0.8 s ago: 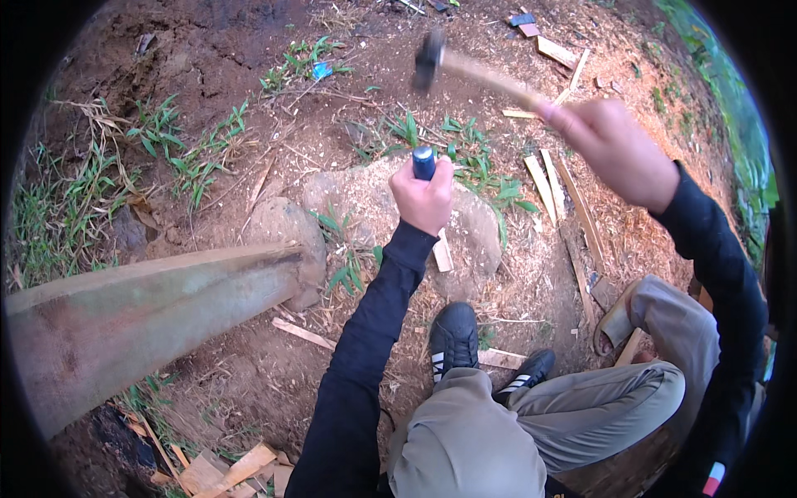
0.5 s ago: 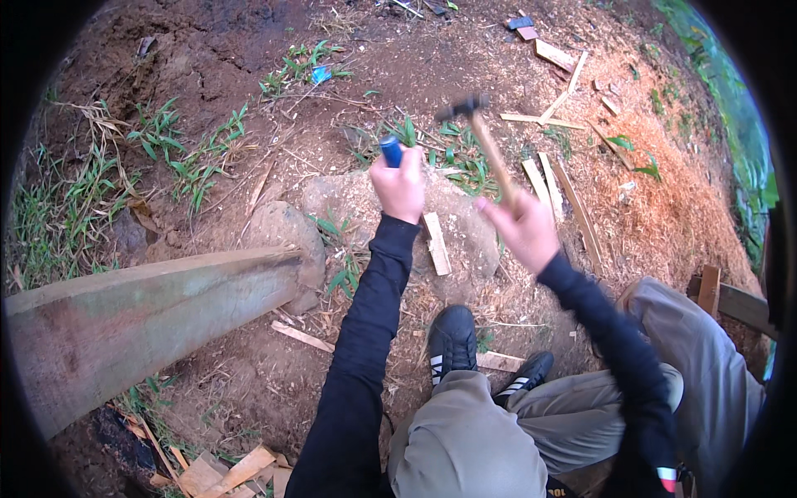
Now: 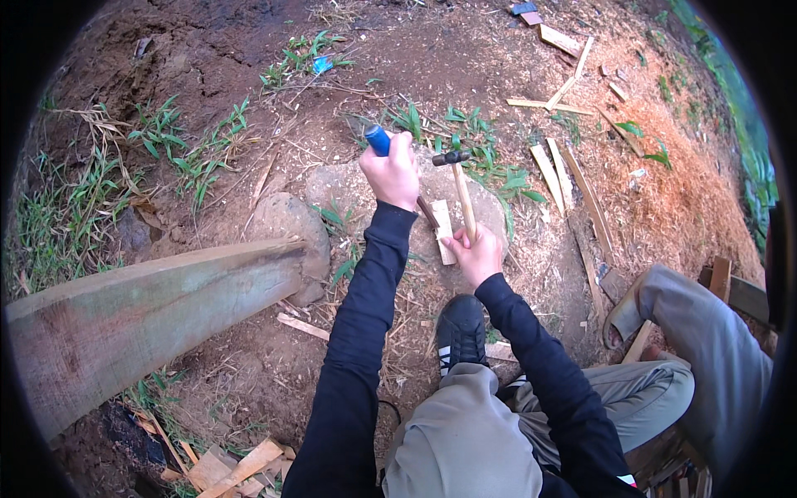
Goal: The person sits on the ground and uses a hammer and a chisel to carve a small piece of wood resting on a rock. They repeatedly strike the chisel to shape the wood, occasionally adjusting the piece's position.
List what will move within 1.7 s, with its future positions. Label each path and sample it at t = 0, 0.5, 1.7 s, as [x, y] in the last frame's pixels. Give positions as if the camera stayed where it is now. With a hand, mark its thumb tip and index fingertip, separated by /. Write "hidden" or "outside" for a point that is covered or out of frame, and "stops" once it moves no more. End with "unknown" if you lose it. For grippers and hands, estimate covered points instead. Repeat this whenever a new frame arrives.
hammer with wooden handle: [463, 195] [474, 90] outside
chisel with blue handle: [395, 166] [414, 157] [424, 154]
left hand: [402, 134]/[398, 153] [440, 140]/[437, 158] [438, 143]/[438, 163]
right hand: [447, 240]/[468, 245] [520, 137]/[528, 161] [527, 75]/[526, 76]

